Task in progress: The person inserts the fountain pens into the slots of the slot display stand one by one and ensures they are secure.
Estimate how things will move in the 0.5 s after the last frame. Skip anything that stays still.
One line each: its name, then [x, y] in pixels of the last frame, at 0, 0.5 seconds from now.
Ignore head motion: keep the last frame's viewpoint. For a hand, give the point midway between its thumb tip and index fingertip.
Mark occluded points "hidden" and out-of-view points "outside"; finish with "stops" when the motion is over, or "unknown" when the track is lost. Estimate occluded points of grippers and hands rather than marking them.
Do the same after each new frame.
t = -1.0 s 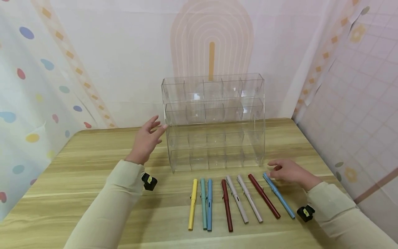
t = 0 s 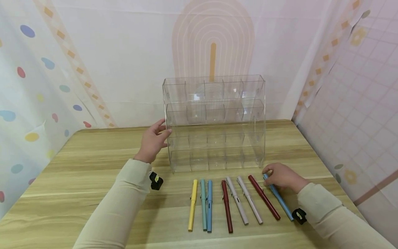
right hand: [253, 178] [259, 169]

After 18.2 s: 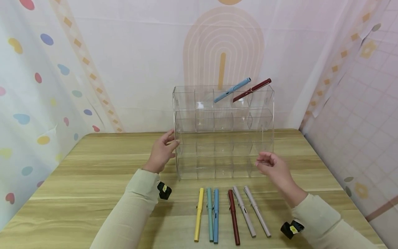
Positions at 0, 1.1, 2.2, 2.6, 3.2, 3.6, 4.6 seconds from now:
pale pink fountain pen: [257, 211] [257, 211] [259, 211] [258, 203] [256, 174] [249, 158] [242, 115]
right hand: [247, 157] [236, 184] [236, 191] [238, 180] [248, 151] [249, 138] [252, 105]

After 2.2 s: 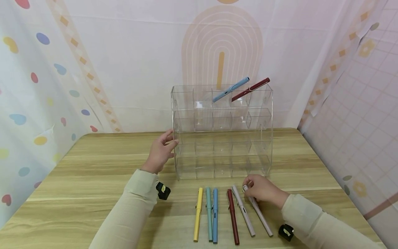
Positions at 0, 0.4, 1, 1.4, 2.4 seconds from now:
pale pink fountain pen: [258, 210] [257, 203] [255, 174] [248, 158] [241, 114]
right hand: [235, 191] [237, 180] [247, 151] [248, 138] [251, 105]

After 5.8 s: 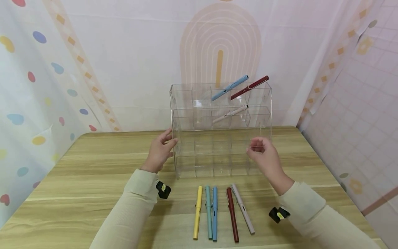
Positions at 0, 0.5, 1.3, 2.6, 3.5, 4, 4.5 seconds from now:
pale pink fountain pen: [243, 209] [243, 209] [243, 209] [245, 209] [251, 174] [259, 144] [271, 119]
right hand: [239, 145] [233, 166] [223, 185] [225, 188] [240, 150] [260, 126] [277, 107]

